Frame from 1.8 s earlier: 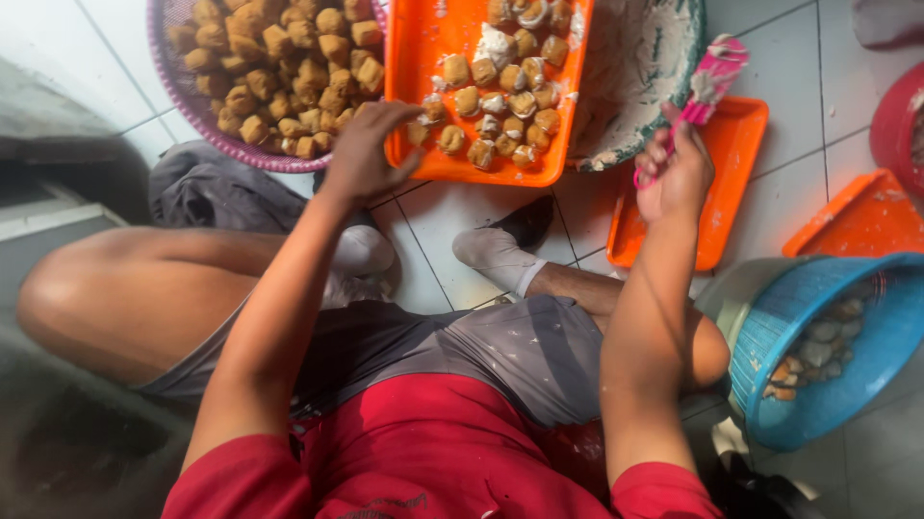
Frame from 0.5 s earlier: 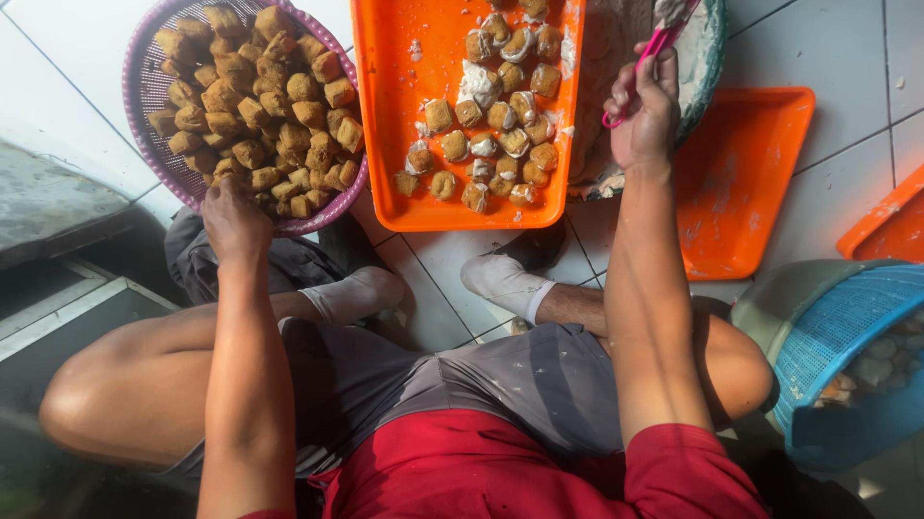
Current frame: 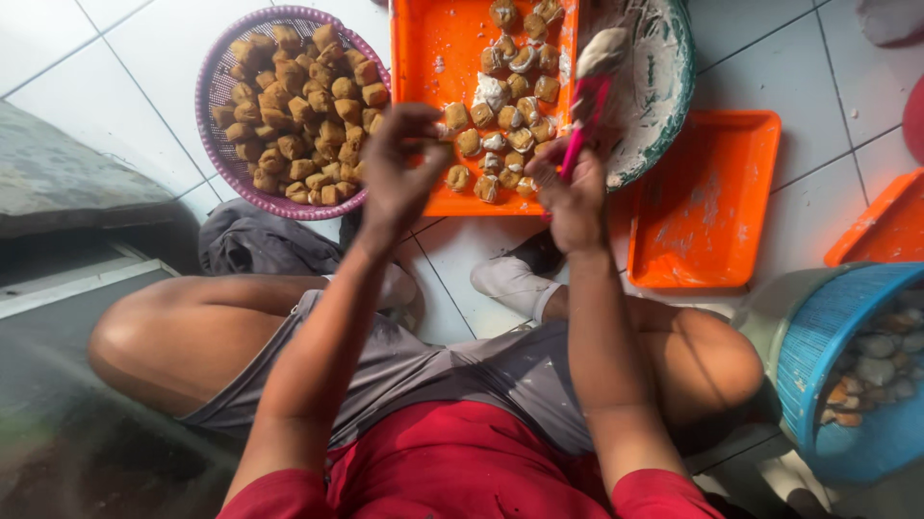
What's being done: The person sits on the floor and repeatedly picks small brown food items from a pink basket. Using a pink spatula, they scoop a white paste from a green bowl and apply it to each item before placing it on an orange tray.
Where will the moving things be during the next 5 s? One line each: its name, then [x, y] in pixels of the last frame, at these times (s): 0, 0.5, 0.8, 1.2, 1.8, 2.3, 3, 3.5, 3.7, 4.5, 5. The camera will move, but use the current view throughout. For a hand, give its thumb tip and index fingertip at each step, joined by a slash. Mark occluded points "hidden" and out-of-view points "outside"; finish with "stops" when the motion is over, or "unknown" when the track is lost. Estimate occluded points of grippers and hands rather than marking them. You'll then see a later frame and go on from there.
pink spatula: [585, 108] [579, 153] [575, 151] [528, 178] [534, 172] [539, 167] [511, 218] [610, 200] [641, 197] [635, 133] [642, 69]
brown fried tofu piece: [437, 134] [503, 186] [521, 189] [463, 139] [489, 167] [445, 140] [500, 160] [441, 121] [462, 106] stops
left hand: [444, 148]/[439, 124] [494, 204]/[502, 164] [505, 200]/[518, 183] [459, 156]/[463, 151] [478, 215]/[472, 144] [443, 160]/[428, 133] [503, 188]/[476, 149] [444, 126]/[430, 119] [464, 113]/[454, 89] [287, 145]/[266, 119] [259, 138]/[252, 133]
right hand: [533, 163]/[547, 153] [524, 200]/[536, 182] [521, 195]/[534, 179] [538, 201]/[506, 209] [537, 204]/[543, 165] [545, 203]/[550, 177] [505, 243]/[486, 220] [604, 222]/[576, 201] [635, 215]/[605, 197] [636, 127]/[634, 124] [634, 84]/[630, 78]

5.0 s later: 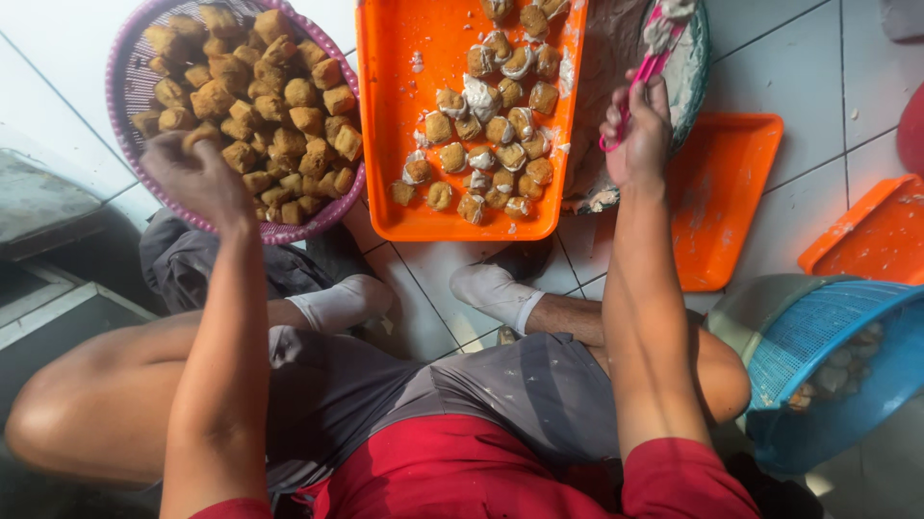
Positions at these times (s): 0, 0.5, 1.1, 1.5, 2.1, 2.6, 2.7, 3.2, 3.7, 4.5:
pink spatula: [650, 65] [597, 184] [549, 237] [561, 226] [571, 221] [666, 234] [686, 232] [629, 133] [626, 107] [645, 188]
brown fried tofu piece: [199, 138] [517, 201] [499, 169] [532, 201] [434, 174] [485, 36] [502, 9] stops
brown fried tofu piece: hidden hidden hidden hidden hidden hidden hidden hidden [239, 175] [409, 180]
left hand: [202, 142]/[194, 138] [533, 210]/[514, 201] [480, 217]/[478, 193] [495, 284]/[502, 201] [442, 229]/[428, 193] [483, 90]/[453, 56] [479, 61]/[438, 16] [273, 176]/[234, 146] [257, 174]/[228, 169] [417, 191]/[402, 171]
right hand: [640, 82]/[635, 74] [539, 232]/[555, 214] [549, 264]/[510, 248] [557, 270]/[557, 232] [568, 256]/[577, 229] [644, 259]/[640, 231] [670, 248]/[658, 222] [622, 142]/[619, 136] [623, 108]/[620, 105] [602, 216]/[612, 208]

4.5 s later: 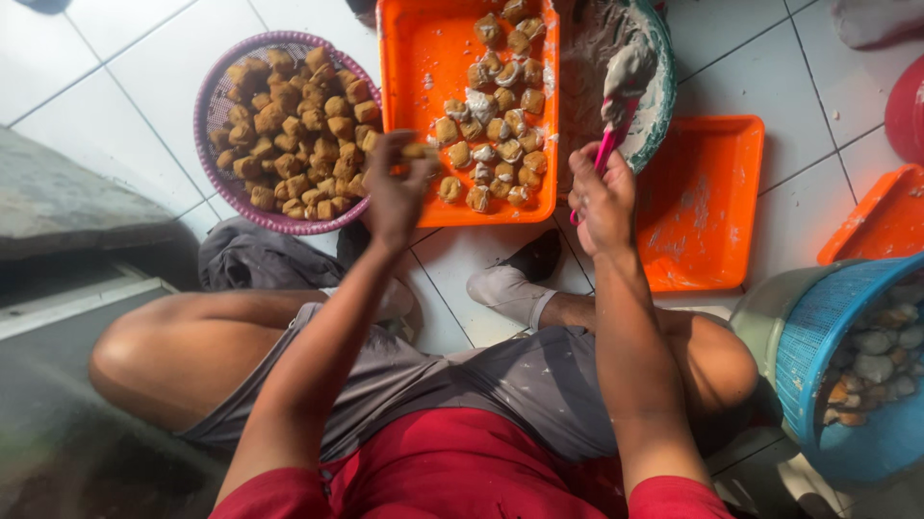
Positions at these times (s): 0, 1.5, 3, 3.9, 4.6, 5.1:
pink spatula: [611, 130] [546, 186] [642, 152] [611, 121] [593, 156] [591, 188]
brown fried tofu piece: [416, 151] [512, 163] hidden hidden hidden hidden
brown fried tofu piece: hidden hidden hidden [285, 182] [514, 200] [535, 199]
left hand: [423, 163]/[410, 143] [495, 189]/[500, 138] [442, 68]/[415, 49] [297, 178]/[285, 161] [508, 192]/[484, 184] [525, 196]/[523, 215]
right hand: [578, 157]/[587, 154] [550, 209]/[549, 186] [646, 172]/[615, 164] [614, 119]/[609, 118] [572, 185]/[576, 179] [557, 212]/[558, 214]

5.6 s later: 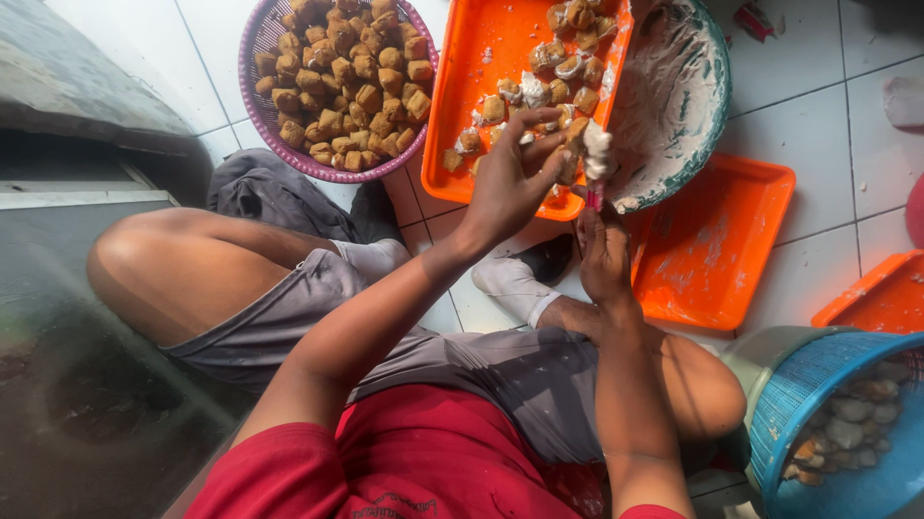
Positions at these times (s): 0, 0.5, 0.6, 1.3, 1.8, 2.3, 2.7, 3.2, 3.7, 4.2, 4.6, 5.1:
pink spatula: [595, 187] [608, 187] [605, 185] [569, 193] [578, 187] [675, 195] [662, 180] [631, 167] [677, 151] [647, 191] [647, 202] [630, 200]
brown fried tofu piece: [576, 137] [580, 155] [573, 151] [562, 141] [534, 113] [535, 68] [535, 40] [535, 11] stops
brown fried tofu piece: hidden hidden hidden hidden hidden hidden hidden hidden [326, 96] [598, 196] [595, 201] [588, 163]
left hand: [560, 160]/[552, 125] [570, 183]/[574, 122] [573, 176]/[579, 130] [535, 164]/[565, 125] [519, 138]/[518, 105] [515, 62]/[486, 23] [369, 140]/[337, 93] [349, 134]/[338, 120] [343, 103]/[340, 93] [595, 197]/[597, 178] [600, 205]/[602, 190] [584, 156]/[581, 157]
right hand: [595, 209]/[573, 198] [610, 209]/[618, 188] [611, 210]/[621, 187] [586, 220]/[591, 200] [582, 221]/[564, 210] [668, 214]/[642, 198] [655, 180]/[649, 170] [630, 166]/[634, 161] [660, 159]/[663, 155] [610, 214]/[611, 207] [612, 215]/[613, 212] [633, 222]/[592, 222]

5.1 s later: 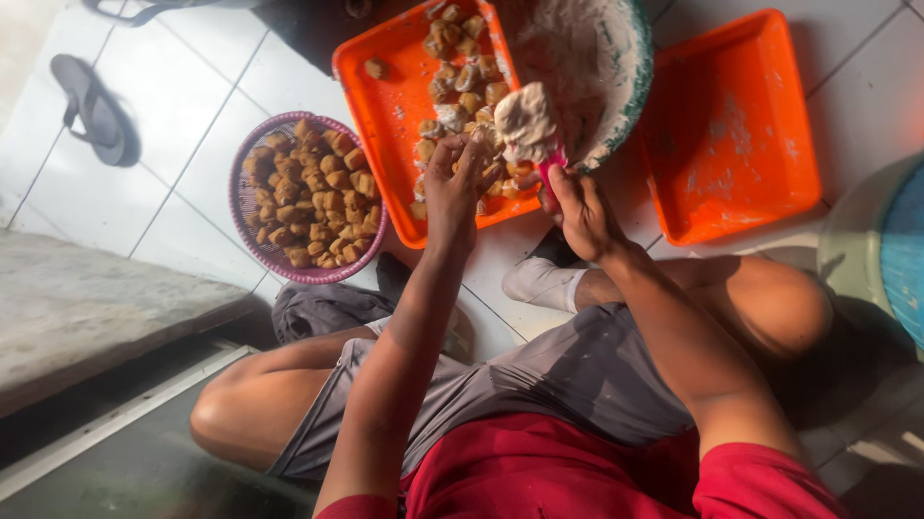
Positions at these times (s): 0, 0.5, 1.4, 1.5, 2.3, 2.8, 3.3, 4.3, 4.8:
pink spatula: [541, 151] [536, 155] [507, 174] [494, 183] [553, 130] [600, 107] [636, 103] [599, 53] [592, 52]
brown fried tofu piece: [484, 148] [496, 139] [434, 152] [431, 150] [412, 137] hidden hidden hidden hidden
brown fried tofu piece: hidden hidden hidden hidden hidden hidden hidden [342, 240] [390, 180]
left hand: [473, 146]/[474, 147] [489, 182]/[482, 115] [452, 156]/[434, 134] [455, 162]/[444, 140] [423, 150]/[415, 138] [435, 71]/[405, 53] [337, 250]/[320, 241] [351, 237]/[339, 242] [385, 184]/[390, 177]
right hand: [554, 170]/[527, 192] [551, 168]/[539, 141] [543, 185]/[531, 156] [536, 197]/[520, 168] [555, 162]/[532, 158] [600, 128]/[567, 129] [616, 128]/[614, 112] [596, 59]/[596, 51] [572, 82]/[579, 81]

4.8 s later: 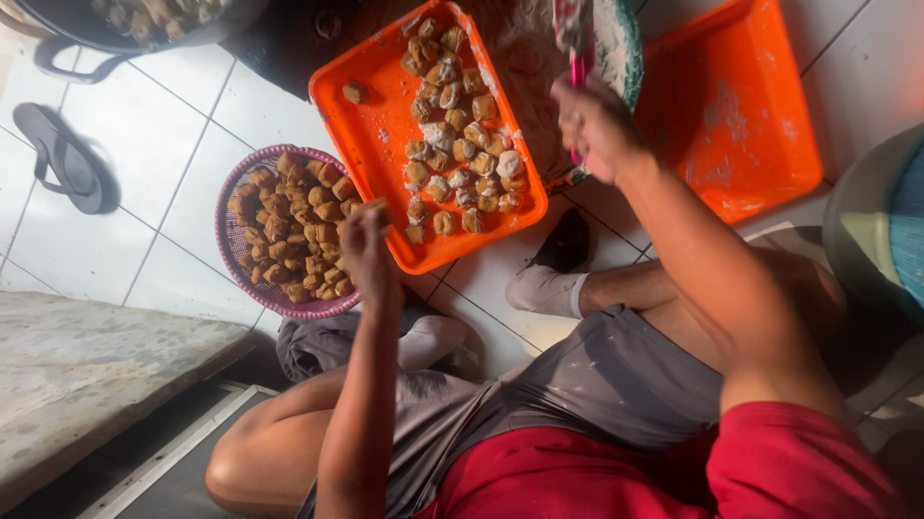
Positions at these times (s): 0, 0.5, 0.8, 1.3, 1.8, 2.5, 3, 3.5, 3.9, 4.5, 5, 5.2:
pink spatula: [575, 61] [565, 159] [574, 156] [582, 154] [580, 154] [540, 159] [535, 161] [502, 188] [509, 152] [578, 94] [569, 85] [555, 58]
brown fried tofu piece: [375, 209] [527, 191] [540, 190] [540, 194] [520, 190] [501, 160] [463, 160] [432, 164] [403, 110] [378, 62] stops
left hand: [371, 214]/[375, 206] [522, 207]/[522, 191] [540, 202]/[529, 183] [528, 204]/[526, 192] [505, 187]/[513, 184] [476, 199]/[478, 147] [452, 188]/[441, 156] [439, 176]/[423, 157] [378, 162]/[376, 150] [331, 278]/[288, 263] [306, 271]/[297, 268] [314, 277]/[300, 275]
right hand: [557, 94]/[564, 91] [539, 201]/[539, 191] [551, 196]/[548, 190] [549, 202]/[553, 192] [558, 197]/[558, 187] [565, 188]/[554, 166] [563, 186]/[568, 164] [527, 210]/[512, 196] [542, 192]/[520, 191] [566, 104]/[563, 95] [564, 91]/[570, 78] [549, 69]/[552, 58]

